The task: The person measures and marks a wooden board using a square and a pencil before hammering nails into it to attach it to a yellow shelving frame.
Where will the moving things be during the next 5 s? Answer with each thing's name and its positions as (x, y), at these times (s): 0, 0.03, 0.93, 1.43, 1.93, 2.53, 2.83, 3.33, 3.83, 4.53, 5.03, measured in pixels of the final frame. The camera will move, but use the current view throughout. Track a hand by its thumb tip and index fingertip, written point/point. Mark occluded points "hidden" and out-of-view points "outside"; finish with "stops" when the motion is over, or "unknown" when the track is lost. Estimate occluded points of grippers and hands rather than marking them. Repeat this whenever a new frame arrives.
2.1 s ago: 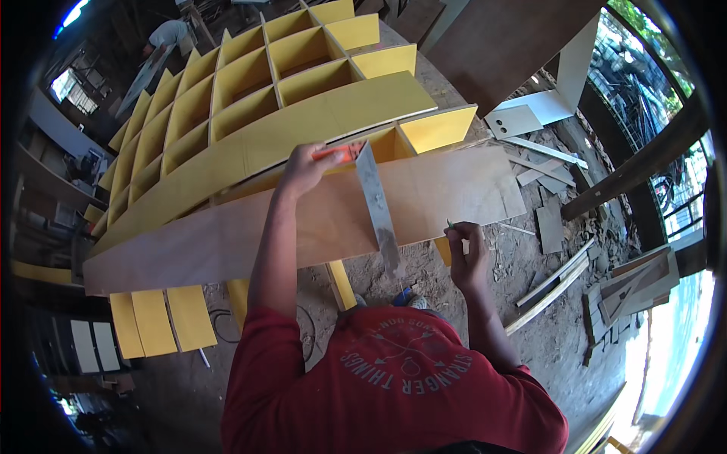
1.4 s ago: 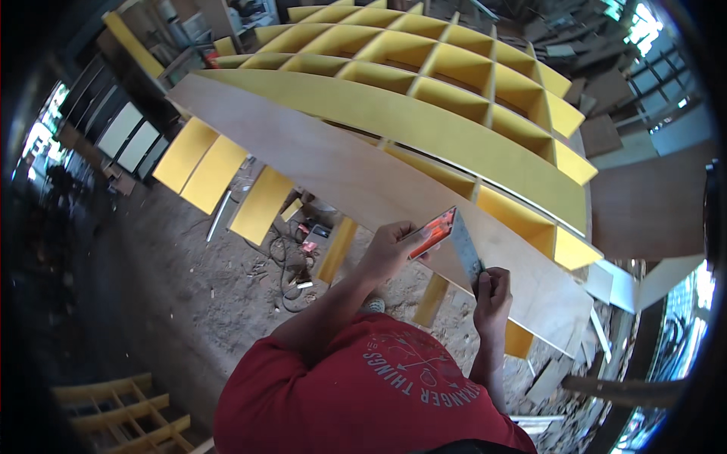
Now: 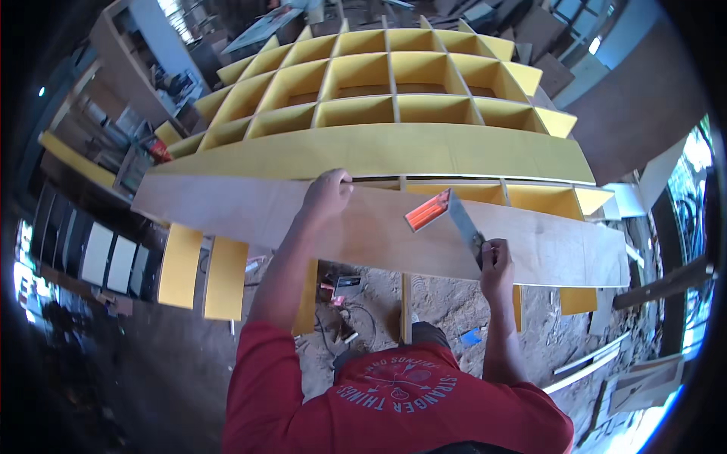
try square with orange handle: (453, 205) (454, 207) (450, 227) (446, 238) (439, 239) (438, 241) (435, 236) (460, 290) (477, 310) (488, 319) (505, 328)
curved plywood board with one yellow face: (381, 150) (381, 150) (381, 150) (369, 154) (378, 145) (399, 144) (424, 138) (447, 182) (437, 214) (415, 215) (426, 229)
plain curved plywood board: (381, 227) (382, 227) (353, 225) (466, 308) stops
left hand: (356, 194)/(349, 183) (361, 188)/(353, 175) (306, 192)/(295, 191) (347, 186)/(338, 152) (337, 160)/(335, 141) (330, 130)/(308, 119) (352, 122)/(329, 99) (410, 172)/(381, 134) (400, 244)/(374, 213) (376, 255)/(342, 238) (360, 297)/(340, 288)
right hand: (488, 245)/(490, 247) (487, 246)/(489, 247) (491, 255)/(490, 260) (488, 265)/(486, 269) (484, 264)/(482, 271) (480, 268)/(481, 272) (478, 264)/(480, 266) (502, 316)/(500, 317) (509, 340)/(506, 342) (511, 353)/(506, 353) (515, 367)/(509, 366)

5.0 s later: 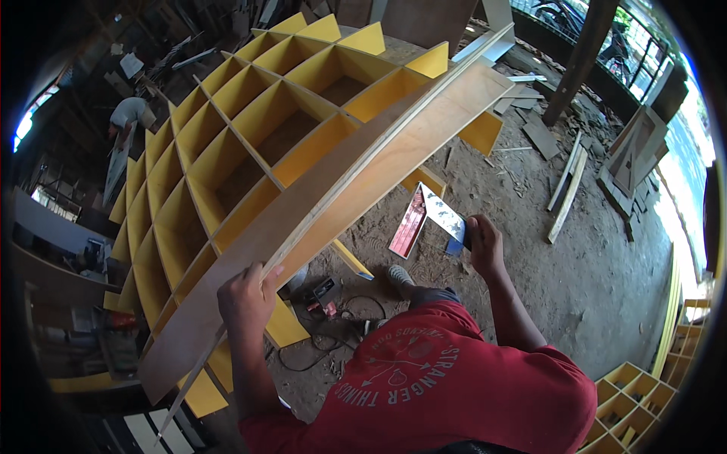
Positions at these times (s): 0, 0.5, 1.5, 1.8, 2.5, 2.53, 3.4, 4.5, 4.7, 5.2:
try square with orange handle: (429, 202) (479, 172) (457, 66) (446, 47) (438, 51) (442, 52) (506, 80) (519, 53) (503, 44) (497, 54)
curved plywood board with one yellow face: (329, 199) (367, 217) (357, 161) (379, 141) (425, 85) (427, 86) (448, 87) (352, 187) (335, 173) (434, 86)
left hand: (280, 271)/(264, 277) (325, 319)/(322, 296) (238, 290)/(229, 282) (258, 237)/(241, 240) (408, 60)/(388, 75) (409, 60)/(388, 75) (453, 85)/(431, 85) (449, 76)/(431, 81) (431, 68)/(409, 77) (444, 83)/(430, 81)
right hand: (470, 220)/(467, 225) (496, 201)/(488, 211) (492, 93)/(487, 99) (476, 72)/(473, 77) (477, 66)/(476, 68) (479, 67)/(478, 70) (523, 89)/(516, 91) (526, 65)/(528, 61) (511, 59)/(511, 58) (511, 56)/(504, 61)

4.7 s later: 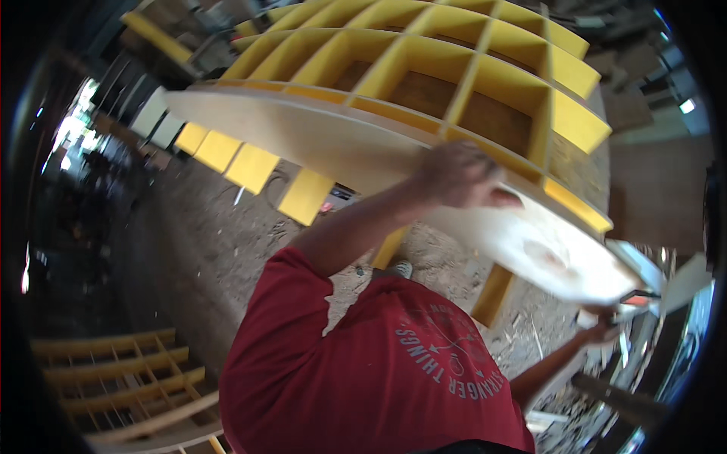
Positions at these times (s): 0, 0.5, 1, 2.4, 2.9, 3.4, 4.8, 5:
try square with orange handle: (634, 302) (605, 300) (583, 251) (572, 240) (575, 246) (574, 247) (486, 186) (387, 151)
green pencil: hidden hidden (590, 279) (564, 278) (570, 272) (574, 262) (606, 242) (612, 247)
curved plywood board with one yellow face: (363, 153) (469, 218) (486, 215) (519, 225) (526, 230) (528, 230) (478, 207) (421, 185)
left hand: (513, 206)/(481, 180) (489, 232)/(474, 210) (557, 256)/(564, 224) (550, 228)/(530, 215) (554, 233)/(534, 219) (553, 232)/(535, 219) (457, 184)/(442, 175) (356, 144)/(349, 136)
right hand: (615, 319)/(618, 318) (605, 321)/(599, 312) (586, 284)/(582, 279) (562, 283)/(561, 283) (565, 278)/(571, 285) (569, 270)/(572, 278) (602, 248)/(605, 248) (607, 255)/(606, 252)

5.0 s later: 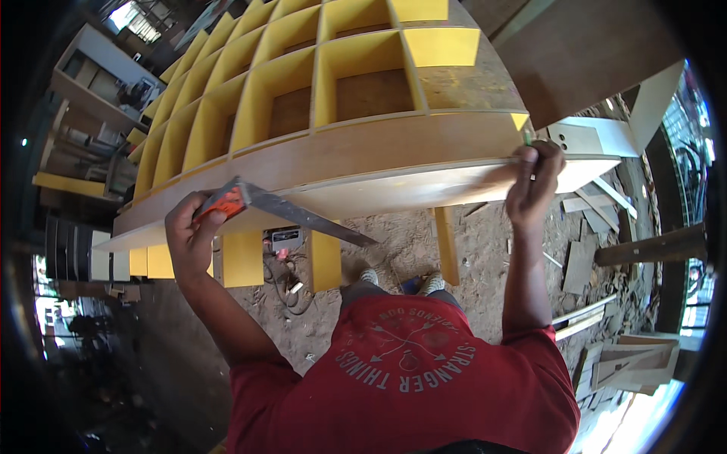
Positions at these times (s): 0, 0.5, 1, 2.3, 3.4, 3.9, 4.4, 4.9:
try square with orange handle: (252, 197) (283, 196) (298, 192) (297, 190) (182, 216) (192, 206) (187, 212) (187, 217)
green pencil: (528, 138) (543, 127) hidden (331, 214) (341, 157) (330, 187) (224, 250) (202, 224)
curved plywood board with one yellow face: (301, 204) (259, 213) (259, 213) (261, 214) (231, 219) (196, 228) (190, 229) (177, 233)
left hand: (222, 210)/(218, 205) (250, 202)/(245, 197) (263, 199)/(252, 195) (264, 197)/(248, 194) (155, 223)/(158, 215) (171, 213)/(168, 211) (170, 218)/(170, 212) (174, 221)/(171, 215)
right hand: (527, 151)/(526, 148) (544, 139)/(541, 137) (486, 196)/(487, 189) (331, 223)/(336, 228) (345, 169)/(351, 169) (332, 199)/(339, 185) (228, 259)/(233, 259) (204, 232)/(207, 235)

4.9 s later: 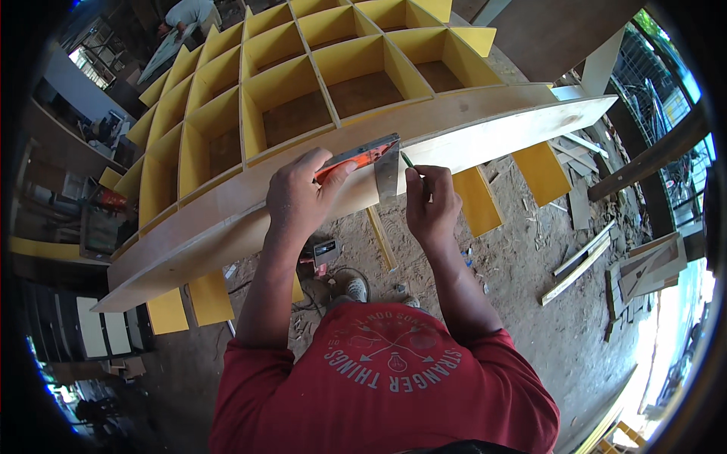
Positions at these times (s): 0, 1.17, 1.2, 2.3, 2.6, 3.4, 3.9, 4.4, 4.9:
try square with orange handle: (382, 154) (297, 181) (273, 192) (229, 224) (229, 223) (228, 223) (230, 225) (177, 254) (147, 263)
green pencil: (408, 161) (419, 126) (418, 125) (438, 113) (351, 183) (262, 231) (305, 241) (255, 181) (263, 176)
curved plywood board with one yellow face: (346, 188) (332, 193) (328, 196) (255, 229) (245, 230) (244, 229) (243, 232) (241, 235) (199, 261)
left hand: (352, 166)/(327, 167) (251, 194)/(246, 194) (227, 205)/(224, 203) (205, 236)/(196, 237) (205, 234)/(195, 237) (205, 236)/(194, 239) (207, 238)/(196, 240) (149, 268)/(156, 265) (130, 274)/(131, 276)
right hand: (411, 171)/(419, 172) (426, 132)/(429, 130) (427, 132)/(429, 130) (444, 120)/(440, 123) (356, 193)/(357, 191) (265, 240)/(268, 240) (305, 251)/(305, 247) (258, 207)/(249, 196) (256, 210)/(265, 189)

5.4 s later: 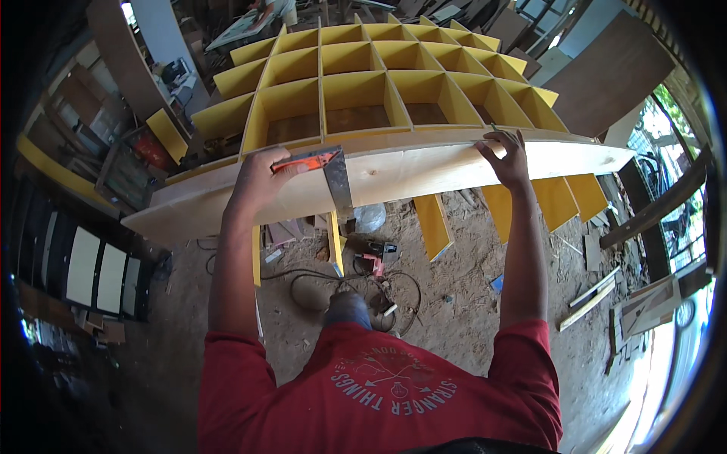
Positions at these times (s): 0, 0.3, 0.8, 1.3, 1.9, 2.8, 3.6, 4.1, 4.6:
try square with orange handle: (332, 165) (337, 168) (336, 169) (337, 169) (337, 171) (321, 173) (190, 192) (214, 196) (214, 195)
green pencil: (496, 129) (504, 132) (473, 154) (360, 186) (352, 183) (389, 126) (390, 137) (392, 137) (277, 194)
curved plywood board with one yellow face: (398, 173) (407, 173) (407, 168) (418, 168) (415, 167) (428, 156) (325, 195) (287, 186) (284, 182)
left hand: (304, 167)/(287, 163) (308, 175)/(286, 174) (307, 172)/(288, 172) (306, 173)/(289, 172) (307, 174)/(289, 174) (286, 168)/(277, 170) (162, 195)/(163, 196) (194, 199)/(187, 200) (192, 199)/(187, 199)
right hand: (479, 145)/(489, 138) (483, 144)/(491, 141) (464, 168)/(461, 158) (358, 199)/(366, 186) (352, 193)/(357, 179) (384, 149)/(386, 137) (394, 144)/(391, 140) (396, 143)/(393, 139) (280, 208)/(280, 195)

